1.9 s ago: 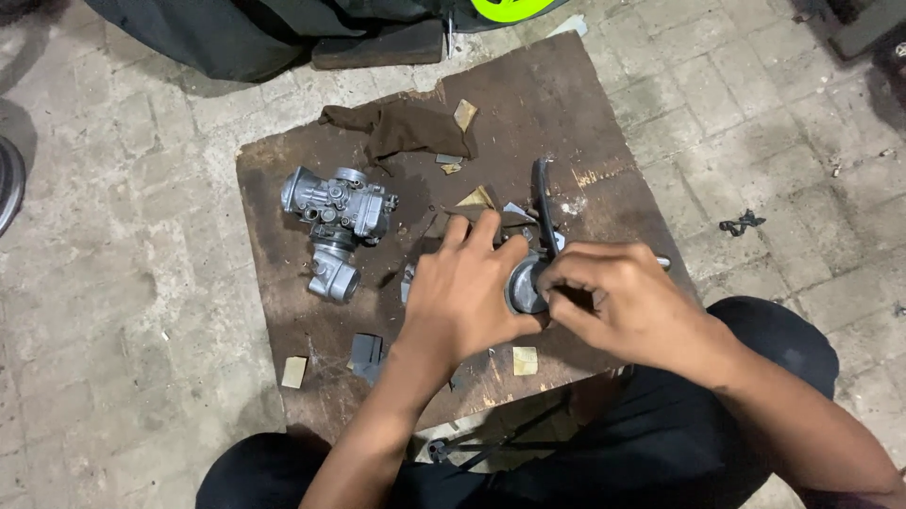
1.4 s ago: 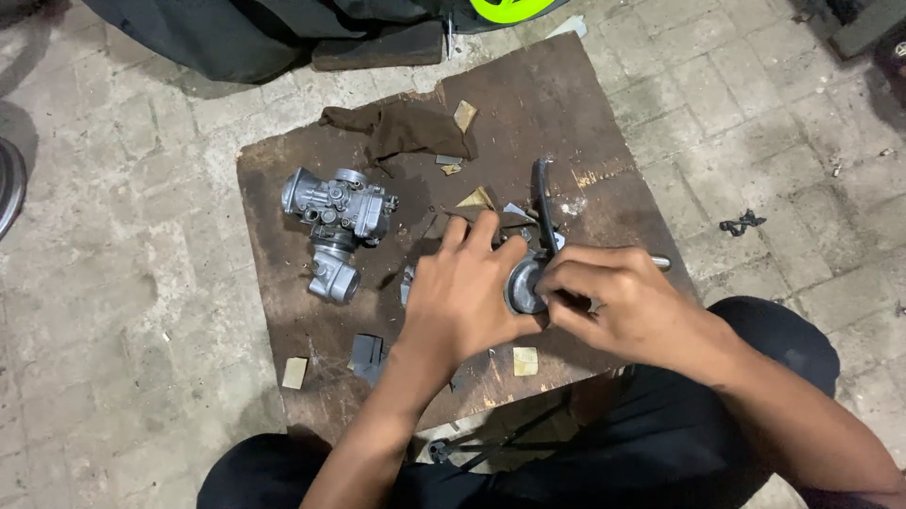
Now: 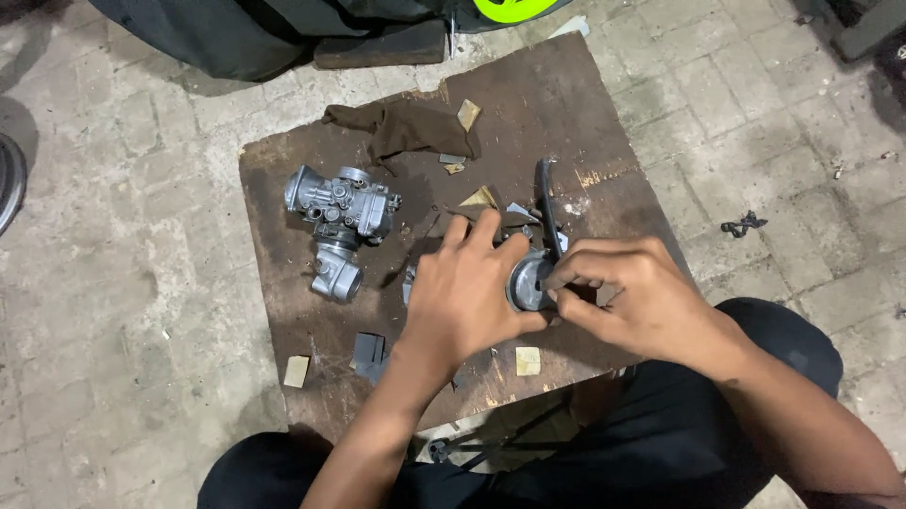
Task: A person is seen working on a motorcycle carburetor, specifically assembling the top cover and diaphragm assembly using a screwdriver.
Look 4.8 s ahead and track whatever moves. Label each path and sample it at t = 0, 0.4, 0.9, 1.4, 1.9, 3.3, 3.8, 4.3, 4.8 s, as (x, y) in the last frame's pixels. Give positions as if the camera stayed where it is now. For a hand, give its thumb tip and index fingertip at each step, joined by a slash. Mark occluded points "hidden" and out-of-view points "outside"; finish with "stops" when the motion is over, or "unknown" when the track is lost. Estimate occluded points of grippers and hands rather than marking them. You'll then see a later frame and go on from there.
right hand: (563, 295)/(556, 294) (555, 290)/(546, 293) (555, 293)/(549, 297) (554, 290)/(555, 300) (547, 296)/(568, 306) (559, 286)/(550, 276) (564, 279)/(557, 270) (563, 290)/(547, 275) (558, 284)/(554, 279)

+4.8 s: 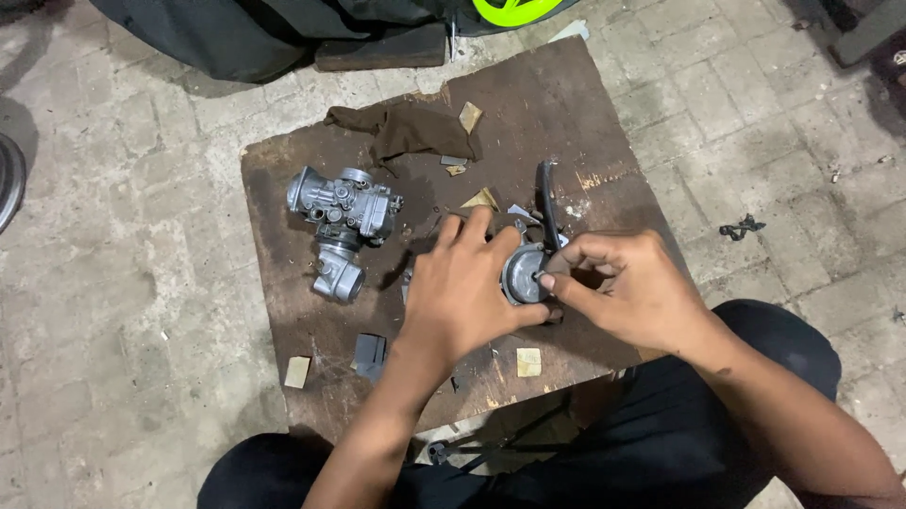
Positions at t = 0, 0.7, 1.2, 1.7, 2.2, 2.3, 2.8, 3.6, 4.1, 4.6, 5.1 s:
small folded piece of sandpaper: (549, 270) (553, 268) (542, 273) (555, 259) (545, 251) (538, 259) (536, 271) (534, 266) (535, 264) (550, 263) (544, 266)
left hand: (549, 312)/(504, 263) (536, 316)/(509, 262) (545, 313)/(503, 262) (541, 311)/(503, 259) (535, 298)/(495, 252) (537, 302)/(495, 255) (537, 303)/(500, 259) (532, 304)/(498, 262) (542, 303)/(498, 261) stops
right hand: (558, 284)/(553, 279) (558, 287)/(562, 293) (551, 284)/(545, 289) (565, 265)/(565, 268) (560, 250)/(556, 253) (544, 268)/(544, 265) (541, 280)/(541, 277) (538, 267)/(541, 269) (543, 271)/(538, 266) (561, 264)/(555, 260) (557, 272)/(552, 272)

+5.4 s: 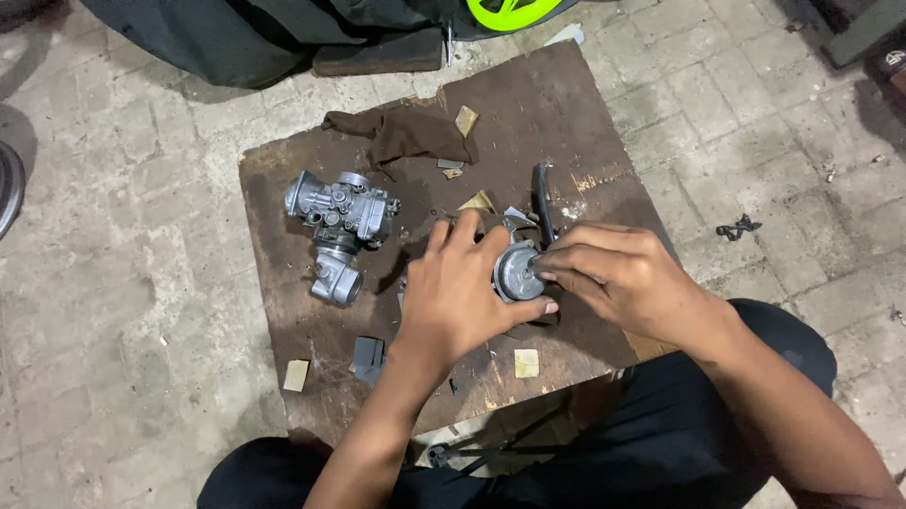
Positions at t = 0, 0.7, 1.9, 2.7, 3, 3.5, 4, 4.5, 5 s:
carburetor with round silver cap and black hose: (517, 273) (514, 272) (517, 276) (513, 274) (511, 267) (508, 265) (511, 268) (514, 269) (500, 256)
small folded piece of sandpaper: (537, 267) (530, 272) (535, 276) (531, 274) (529, 263) (527, 261) (551, 256) (565, 241) (582, 215)
left hand: (540, 306)/(495, 265) (547, 306)/(492, 267) (533, 310)/(498, 267) (530, 302)/(490, 262) (530, 301)/(490, 263) (532, 300)/(490, 262) (534, 304)/(496, 258) (538, 307)/(498, 255) (533, 291)/(481, 243)
right hand: (549, 265)/(544, 271) (536, 271)/(533, 273) (534, 273)/(548, 275) (543, 258)/(550, 259) (535, 257)/(542, 258) (531, 260)/(538, 258) (562, 259)/(569, 261) (580, 240)/(584, 237) (597, 220)/(589, 210)

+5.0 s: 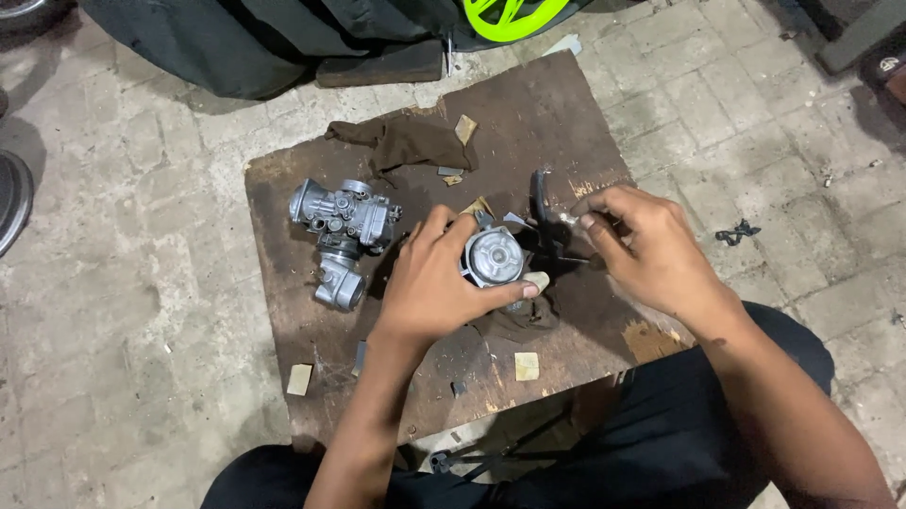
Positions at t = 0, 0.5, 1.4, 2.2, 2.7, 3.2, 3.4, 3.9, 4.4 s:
carburetor with round silver cap and black hose: (494, 260) (496, 261) (488, 265) (492, 273) stops
small folded piece of sandpaper: (573, 221) (571, 222) (568, 245) hidden hidden hidden hidden hidden hidden
left hand: (525, 295)/(476, 249) (528, 291)/(480, 244) (512, 305)/(470, 258) (502, 327)/(471, 270) stops
right hand: (588, 225)/(580, 216) (588, 238)/(581, 227) (583, 261)/(567, 242) (561, 257)/(567, 241) (553, 260)/(563, 239) (553, 269)/(552, 238) (555, 268)/(555, 249) (561, 244)/(553, 226) (578, 196)/(580, 184)

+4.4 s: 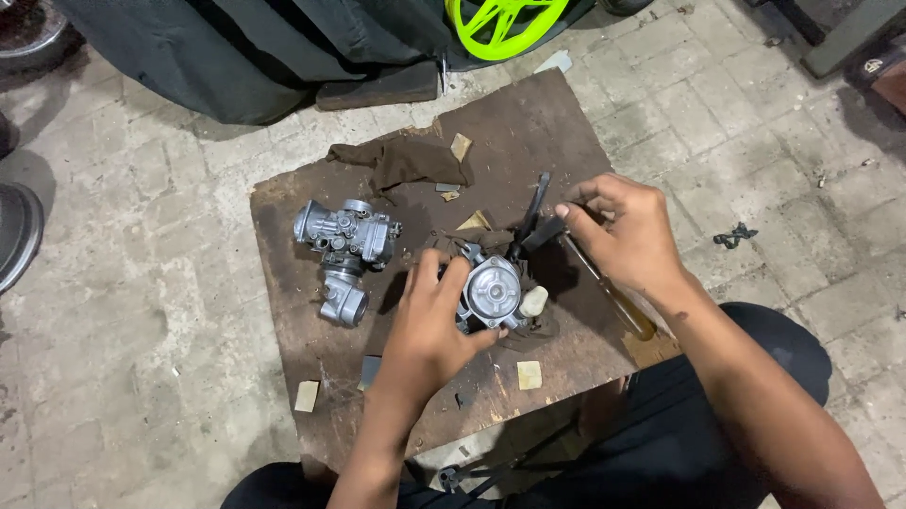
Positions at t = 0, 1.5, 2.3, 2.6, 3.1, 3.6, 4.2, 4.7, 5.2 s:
carburetor with round silver cap and black hose: (491, 293) (499, 295) (497, 295) (497, 294) (499, 298) (513, 302) stops
flat metal blade: (546, 233) (547, 296) (544, 291) (547, 296) (547, 294) (567, 316) (563, 312) (569, 322) (568, 291)
left hand: (495, 341)/(468, 285) (500, 338)/(475, 291) (497, 337)/(475, 290) (497, 338)/(475, 292) (499, 339)/(474, 296) (505, 347)/(490, 307) (503, 348)/(491, 302) stops
right hand: (568, 211)/(570, 200) (543, 301)/(544, 298) (562, 297)/(570, 296) (549, 314)/(548, 301) (544, 296)/(541, 298) (551, 311)/(562, 329) (552, 313)/(568, 325) (548, 317)/(560, 330) (567, 289)/(572, 300)

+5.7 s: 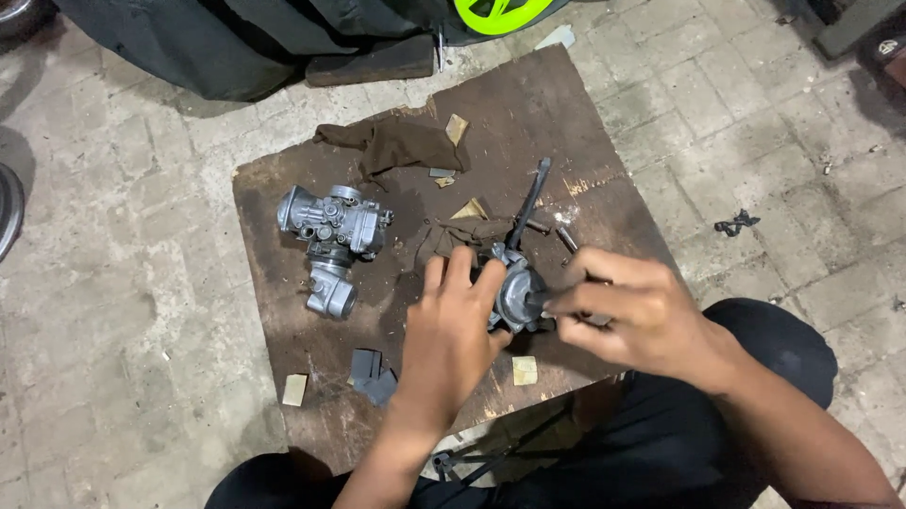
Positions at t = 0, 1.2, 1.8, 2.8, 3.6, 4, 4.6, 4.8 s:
carburetor with round silver cap and black hose: (515, 294) (504, 277) (508, 281) (509, 280) (526, 291) stops
flat metal blade: (566, 307) (563, 293) (573, 290) (571, 289) (570, 314) (580, 304) (595, 296) (587, 300)
left hand: (503, 335)/(496, 286) (503, 324)/(476, 274) (505, 327)/(480, 278) (505, 327)/(482, 281) (506, 335)/(501, 288) stops
right hand: (552, 310)/(561, 319) (539, 281)/(541, 282) (549, 283)/(552, 287) (549, 277)/(554, 291) (551, 312)/(584, 324) (554, 311)/(582, 320) (578, 289)/(592, 299) (562, 295)/(577, 309)

